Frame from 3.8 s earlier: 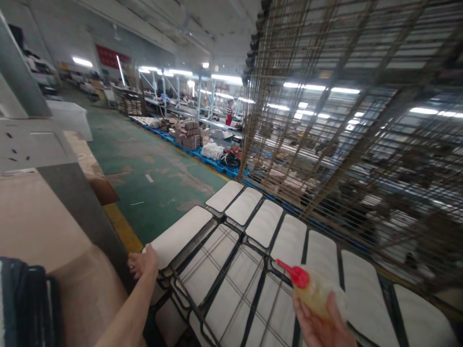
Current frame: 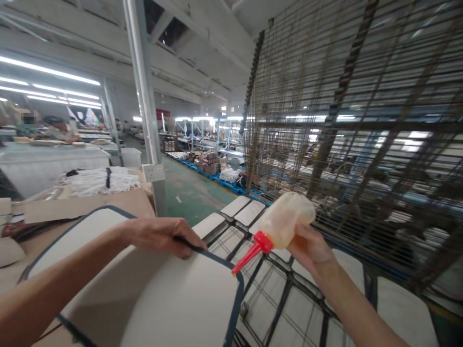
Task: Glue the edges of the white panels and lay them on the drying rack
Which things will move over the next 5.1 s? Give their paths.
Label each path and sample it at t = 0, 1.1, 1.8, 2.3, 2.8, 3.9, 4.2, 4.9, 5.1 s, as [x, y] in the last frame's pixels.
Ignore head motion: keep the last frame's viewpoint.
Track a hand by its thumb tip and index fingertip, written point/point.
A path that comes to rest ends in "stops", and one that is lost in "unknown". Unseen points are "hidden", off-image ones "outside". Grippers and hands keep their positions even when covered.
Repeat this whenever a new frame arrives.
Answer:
translucent glue bottle with red nozzle: [282, 222] [305, 236] [311, 246] [317, 265] [316, 264] [315, 261] [319, 248] [300, 251] [297, 253]
white panel with dark trim: [156, 299] [142, 337] [131, 333] [133, 333] [132, 327] [165, 296] [178, 285] [183, 287] [183, 287]
left hand: [196, 262]/[214, 264] [193, 284]/[213, 284] [185, 269]/[206, 271] [185, 262]/[203, 262] [177, 257]/[194, 254] [184, 241]/[193, 230] [189, 243]/[196, 229] [190, 240]/[196, 229] [191, 238]/[196, 226]
right hand: [295, 221]/[286, 205] [321, 243]/[302, 209] [322, 256]/[307, 216] [331, 282]/[309, 232] [324, 279]/[311, 229] [314, 268]/[320, 236] [319, 253]/[329, 226] [298, 256]/[303, 229] [296, 259]/[301, 229]

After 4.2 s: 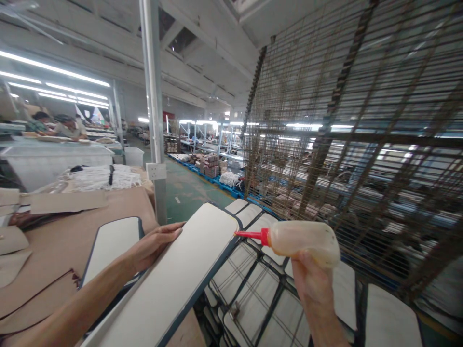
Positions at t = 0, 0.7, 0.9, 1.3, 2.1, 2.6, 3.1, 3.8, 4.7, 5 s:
translucent glue bottle with red nozzle: [301, 242] [285, 244] [281, 246] [277, 252] [266, 270] [265, 263] [265, 275] [265, 277] [295, 262] [264, 277]
white panel with dark trim: [174, 274] [177, 275] [177, 276] [177, 279] [180, 271] [181, 266] [180, 260] [176, 257] [194, 219] [208, 222]
left hand: [186, 234]/[193, 224] [187, 232]/[193, 223] [188, 230]/[193, 221] [190, 225]/[195, 219] [188, 218]/[192, 216] [185, 215]/[190, 213] [180, 214]/[186, 211] [175, 214]/[180, 211] [180, 209]/[185, 204] unknown
right hand: [299, 245]/[312, 224] [281, 248]/[289, 225] [280, 250]/[287, 226] [274, 257]/[280, 229] [266, 278]/[268, 242] [264, 270]/[267, 233] [266, 285]/[272, 247] [265, 289]/[265, 247] [306, 263]/[294, 254] [275, 281]/[264, 273]

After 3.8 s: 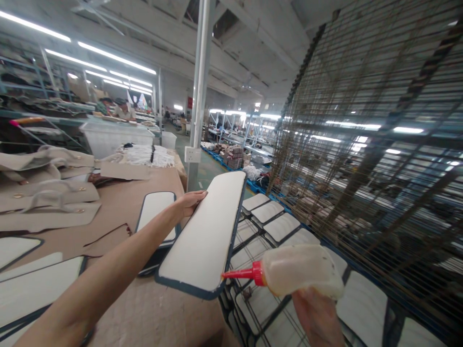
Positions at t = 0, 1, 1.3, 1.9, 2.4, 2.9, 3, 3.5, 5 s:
translucent glue bottle with red nozzle: [298, 271] [331, 266] [291, 272] [302, 259] [282, 268] [419, 285] [428, 278] [441, 287] outside
white panel with dark trim: [208, 232] [224, 203] [237, 208] [275, 223] [241, 230] [234, 239] [229, 245] [228, 260] [219, 251]
right hand: [302, 281]/[299, 244] [345, 270]/[330, 259] [304, 278]/[291, 268] [314, 263]/[307, 253] [295, 274]/[288, 261] [437, 296]/[427, 276] [451, 288]/[447, 260] [461, 305]/[446, 260] outside/[457, 272]

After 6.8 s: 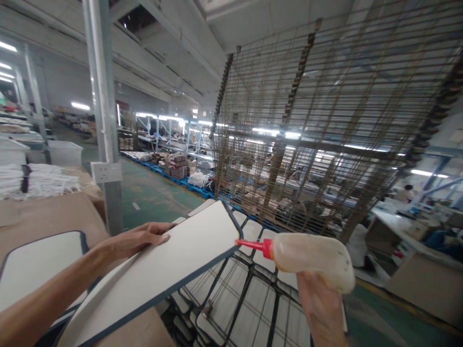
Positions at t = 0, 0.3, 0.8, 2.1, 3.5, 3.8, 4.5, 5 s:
translucent glue bottle with red nozzle: [308, 258] [302, 252] [284, 245] [257, 253] [247, 271] [242, 275] [241, 225] [228, 261]
white panel with dark trim: [161, 268] [169, 267] [172, 270] [170, 272] [173, 250] [170, 245] [173, 264] [171, 263]
left hand: [170, 240]/[190, 230] [171, 244]/[189, 235] [172, 247]/[187, 241] [173, 238]/[182, 238] [169, 222]/[174, 225] [167, 219]/[172, 222] [174, 233]/[178, 229] [171, 242]/[178, 226]
right hand: [307, 262]/[315, 246] [294, 257]/[313, 240] [277, 248]/[296, 230] [253, 257]/[263, 238] [242, 279]/[255, 251] [243, 283]/[252, 254] [240, 228]/[254, 215] [228, 269]/[241, 245]

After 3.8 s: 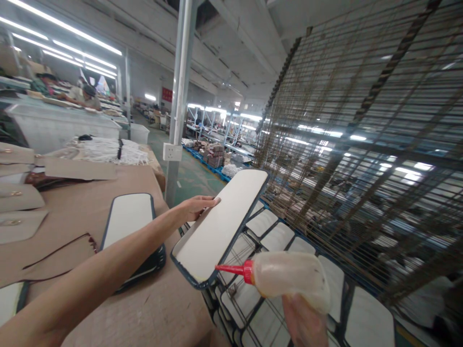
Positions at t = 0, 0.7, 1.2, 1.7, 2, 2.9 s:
translucent glue bottle with red nozzle: [287, 277] [293, 227] [274, 258] [285, 229] [287, 226] [265, 224]
white panel with dark trim: [221, 226] [221, 242] [220, 241] [218, 246] [210, 247] [196, 247]
left hand: [222, 202]/[222, 205] [226, 216]/[225, 213] [224, 223]/[225, 210] [222, 226]/[222, 212] [214, 228]/[218, 222] [197, 227]/[207, 218]
right hand: [290, 285]/[299, 260] [293, 230]/[309, 221] [276, 266]/[288, 246] [284, 233]/[296, 223] [288, 232]/[294, 220] [262, 231]/[277, 220]

